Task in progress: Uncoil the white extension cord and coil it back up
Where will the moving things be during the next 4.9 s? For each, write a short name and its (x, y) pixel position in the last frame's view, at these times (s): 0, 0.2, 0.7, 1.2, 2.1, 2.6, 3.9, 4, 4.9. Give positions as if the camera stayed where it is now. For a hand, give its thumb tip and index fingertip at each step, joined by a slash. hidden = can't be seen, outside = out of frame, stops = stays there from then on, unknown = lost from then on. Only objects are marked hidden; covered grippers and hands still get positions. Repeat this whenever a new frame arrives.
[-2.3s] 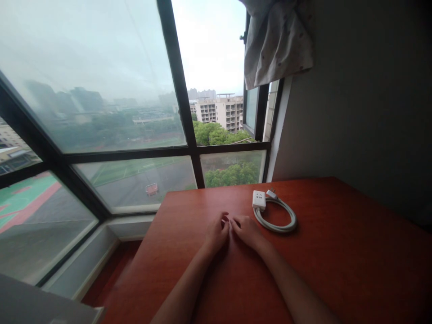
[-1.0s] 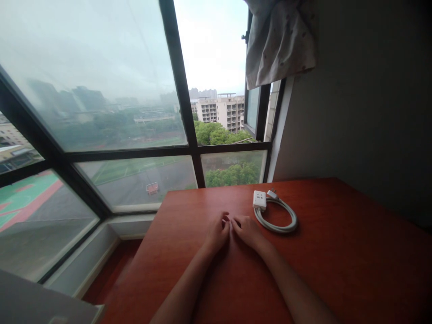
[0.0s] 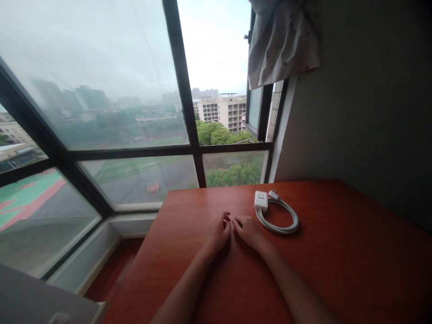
white extension cord: (277, 212) (277, 212) (277, 212) (277, 212) (277, 212) (277, 212) (232, 220) (231, 222) (229, 217)
left hand: (229, 223)/(231, 216) (229, 223)/(231, 216) (229, 223)/(231, 216) (229, 223)/(231, 216) (229, 223)/(231, 216) (234, 225)/(236, 216) (217, 220)/(220, 207) (215, 222)/(215, 206) (185, 217)/(182, 206)
right hand: (234, 221)/(235, 228) (234, 221)/(235, 228) (234, 220)/(234, 228) (234, 221)/(234, 227) (234, 219)/(235, 226) (297, 204)/(296, 203) (247, 216)/(247, 214) (251, 218)/(250, 218) (294, 206)/(291, 202)

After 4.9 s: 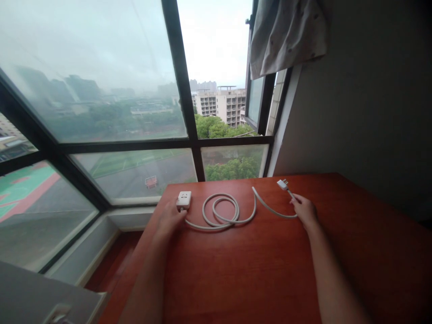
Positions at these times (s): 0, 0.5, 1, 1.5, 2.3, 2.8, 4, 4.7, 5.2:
white extension cord: (228, 211) (228, 210) (228, 209) (229, 209) (228, 211) (228, 211) (231, 215) (227, 219) (226, 220)
left hand: (183, 211)/(181, 199) (208, 210)/(209, 207) (221, 220)/(223, 221) (220, 208)/(224, 206) (211, 207)/(214, 199) (190, 212)/(182, 218) (165, 190)/(162, 195) (171, 189)/(171, 194) (172, 190)/(172, 194)
right hand: (292, 199)/(288, 195) (279, 202)/(274, 197) (272, 203)/(266, 201) (274, 202)/(269, 199) (276, 201)/(275, 197) unknown

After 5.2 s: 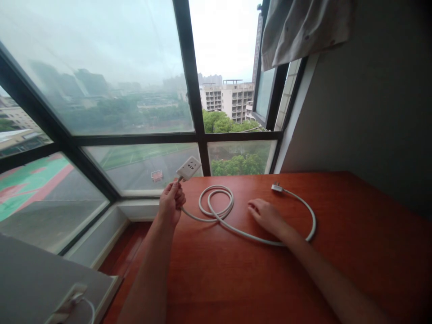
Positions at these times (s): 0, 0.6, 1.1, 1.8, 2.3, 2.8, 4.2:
white extension cord: (233, 214) (233, 197) (235, 195) (244, 200) (243, 202) (240, 204) (251, 212)
left hand: (180, 183)/(180, 188) (161, 182)/(164, 183) (89, 181)/(104, 180) (227, 162)/(225, 159) (211, 167)/(212, 158) (225, 184)/(226, 185) (231, 187)/(233, 184)
right hand: (253, 209)/(249, 205) (270, 188)/(265, 185) (290, 199)/(283, 200) (259, 201)/(253, 200) (264, 201)/(265, 205) (266, 190)/(265, 195) (261, 195)/(259, 197)

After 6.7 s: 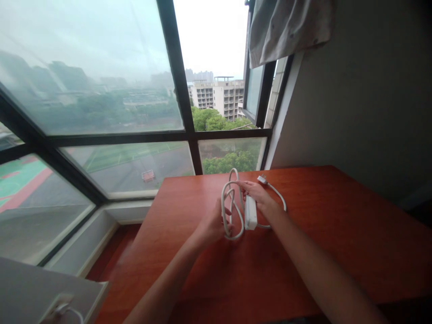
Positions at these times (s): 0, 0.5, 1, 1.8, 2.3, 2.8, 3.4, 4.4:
white extension cord: (242, 205) (237, 206) (228, 207) (228, 207) (227, 208) (233, 201) (231, 202) (243, 208)
left hand: (234, 228)/(227, 197) (234, 206)/(228, 196) (220, 198)/(222, 199) (220, 227)/(224, 212) (214, 234)/(222, 218) (219, 211)/(214, 207) (213, 209)/(209, 206) (249, 208)/(255, 193)
right hand: (236, 182)/(239, 186) (227, 190)/(224, 192) (226, 238)/(223, 210) (233, 228)/(231, 214) (269, 196)/(272, 194) (282, 191)/(285, 176) (264, 200)/(252, 187) (259, 197)/(256, 189)

